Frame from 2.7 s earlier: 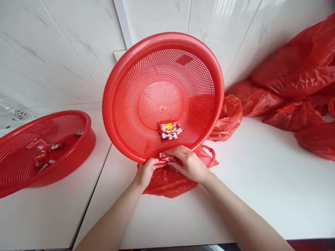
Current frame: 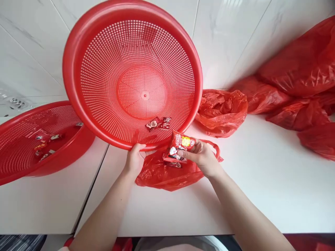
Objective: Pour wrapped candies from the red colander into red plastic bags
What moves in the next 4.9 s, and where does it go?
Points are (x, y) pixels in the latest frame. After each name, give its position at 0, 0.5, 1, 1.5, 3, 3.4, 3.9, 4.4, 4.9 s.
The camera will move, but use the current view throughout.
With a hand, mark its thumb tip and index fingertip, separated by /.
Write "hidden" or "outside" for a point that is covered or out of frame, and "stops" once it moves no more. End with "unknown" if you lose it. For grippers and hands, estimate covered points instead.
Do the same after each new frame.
red plastic colander: (136, 78) (131, 74) (134, 77) (133, 78) (133, 82) (118, 78) (124, 79) (122, 79) (194, 101)
large red cartoon candy packet: (179, 147) (180, 161) (177, 157) (177, 156) (177, 160) (175, 161) (176, 158) (171, 164) (171, 165)
left hand: (145, 144)/(149, 133) (145, 143)/(147, 131) (145, 143)/(150, 132) (145, 143)/(148, 133) (144, 142)/(147, 133) (139, 139)/(140, 127) (142, 140)/(145, 129) (142, 141)/(144, 128) (166, 160)/(172, 154)
right hand: (180, 153)/(177, 140) (180, 147)/(180, 153) (179, 150)/(176, 144) (183, 147)/(176, 144) (182, 144)/(175, 146) (177, 148)/(170, 148) (181, 143)/(174, 146) (177, 153)/(173, 147) (174, 153)/(177, 136)

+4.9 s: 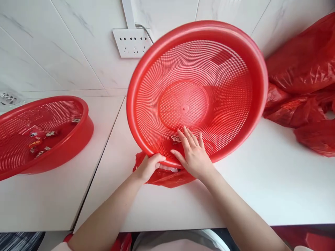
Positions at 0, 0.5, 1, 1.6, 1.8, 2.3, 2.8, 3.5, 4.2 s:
red plastic colander: (194, 96) (153, 83) (140, 82) (169, 89) (155, 82) (152, 84) (192, 96) (144, 79) (154, 79)
small red and white candy: (176, 139) (180, 141) (153, 157) stops
small dark red patterned candy: (163, 118) (163, 118) (163, 118) (174, 150) (178, 148) hidden hidden hidden hidden
small orange-red candy: hidden (159, 131) (159, 131) (159, 131) (159, 131) (159, 131) (162, 141) (168, 158) (173, 148)
left hand: (165, 156)/(171, 151) (151, 143)/(156, 138) (145, 140)/(151, 135) (153, 147)/(160, 144) (148, 143)/(153, 139) (148, 142)/(154, 141) (161, 153)/(166, 155) (144, 141)/(151, 141) (147, 142)/(152, 141)
right hand: (174, 150)/(176, 133) (180, 146)/(177, 137) (179, 162)/(162, 153) (175, 156)/(169, 140) (177, 152)/(174, 138) (182, 148)/(180, 149) (170, 157)/(172, 138) (173, 154)/(167, 151) (175, 153)/(172, 146)

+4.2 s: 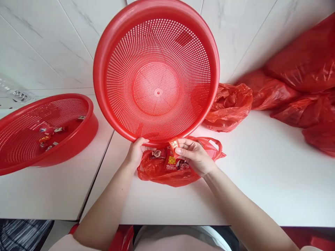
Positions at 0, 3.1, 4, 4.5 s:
red plastic colander: (157, 75) (13, 156) stops
red plastic bag: (175, 166) (175, 166) (175, 149) (168, 161)
left hand: (149, 139)/(155, 137) (142, 154)/(132, 152) (108, 96)/(122, 58) (183, 114)/(186, 124)
right hand: (177, 150)/(174, 143) (150, 169)/(139, 156) (266, 83)/(260, 71) (192, 118)/(170, 113)

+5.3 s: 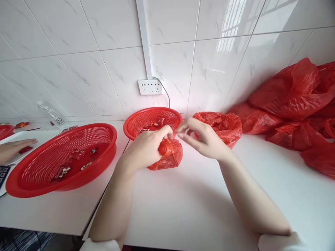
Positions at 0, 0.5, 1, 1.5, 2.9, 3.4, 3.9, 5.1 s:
red plastic bag: (167, 153) (173, 174) (176, 160) (178, 158) (186, 158) (276, 161) (294, 156) (294, 156)
red plastic bag: hidden hidden hidden hidden hidden hidden (216, 127) (208, 138)
left hand: (164, 145)/(172, 141) (168, 134)/(166, 141) (165, 138)/(168, 140) (177, 137)/(181, 138) (159, 133)/(160, 130) (150, 131)/(149, 128) (153, 151)/(160, 145) (195, 163)/(199, 145)
right hand: (181, 139)/(176, 136) (179, 136)/(175, 132) (180, 134)/(184, 140) (187, 130)/(185, 129) (181, 160)/(179, 147) (279, 145)/(274, 144) (222, 126)/(215, 127) (213, 115)/(213, 117)

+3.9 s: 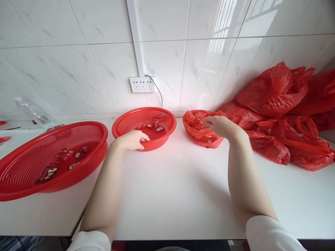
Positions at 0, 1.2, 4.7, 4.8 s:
red plastic bag: (204, 125) (197, 135) (154, 170) (154, 166)
left hand: (145, 149)/(152, 143) (185, 159)/(189, 142) (152, 184)/(143, 182) (149, 180)/(141, 180)
right hand: (210, 124)/(204, 125) (201, 113)/(202, 115) (169, 171)/(163, 164) (177, 170)/(172, 163)

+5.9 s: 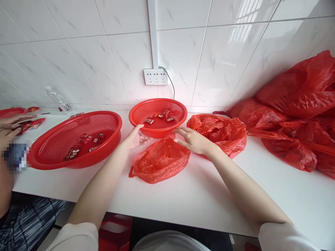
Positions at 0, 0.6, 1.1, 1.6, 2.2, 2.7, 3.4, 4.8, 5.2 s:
red plastic colander: (158, 117) (155, 106) (164, 106) (172, 109) (156, 105) (149, 101) (164, 105) (166, 104) (161, 103)
large red candy packet: (165, 114) (165, 114) (165, 114) (177, 130) (162, 123) (160, 149) stops
small candy with square label: hidden (170, 121) hidden hidden hidden hidden (169, 138) (164, 166) (164, 166)
dark red candy with white ends: (149, 121) (149, 121) (149, 121) (149, 121) (149, 121) (149, 121) (149, 121) (167, 133) (165, 139)
left hand: (145, 126)/(148, 132) (149, 137)/(149, 136) (151, 142)/(152, 142) (155, 144)/(157, 142) (149, 139)/(154, 136) (145, 137)/(150, 133) (152, 142)/(155, 140) (153, 142)/(158, 138) (151, 140)/(156, 137)
right hand: (177, 140)/(172, 132) (175, 122)/(169, 117) (177, 128)/(172, 120) (177, 135)/(180, 132) (164, 129)/(158, 134) (169, 160)/(158, 152) (169, 139)/(162, 133) (167, 132)/(165, 130) (165, 140)/(165, 137)

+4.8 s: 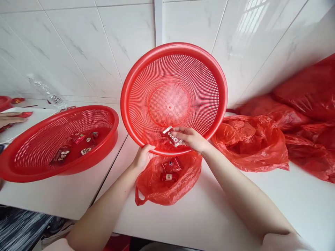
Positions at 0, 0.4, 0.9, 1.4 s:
red plastic colander: (173, 100) (167, 99) (182, 101) (177, 99)
dark red candy with white ends: (173, 137) (171, 144) (164, 168) (164, 168)
red candy with white lettering: (186, 147) (186, 147) (171, 137) (171, 135)
right hand: (173, 134)/(170, 132) (172, 147)/(170, 142) (173, 140)/(171, 137) (174, 131)/(171, 134)

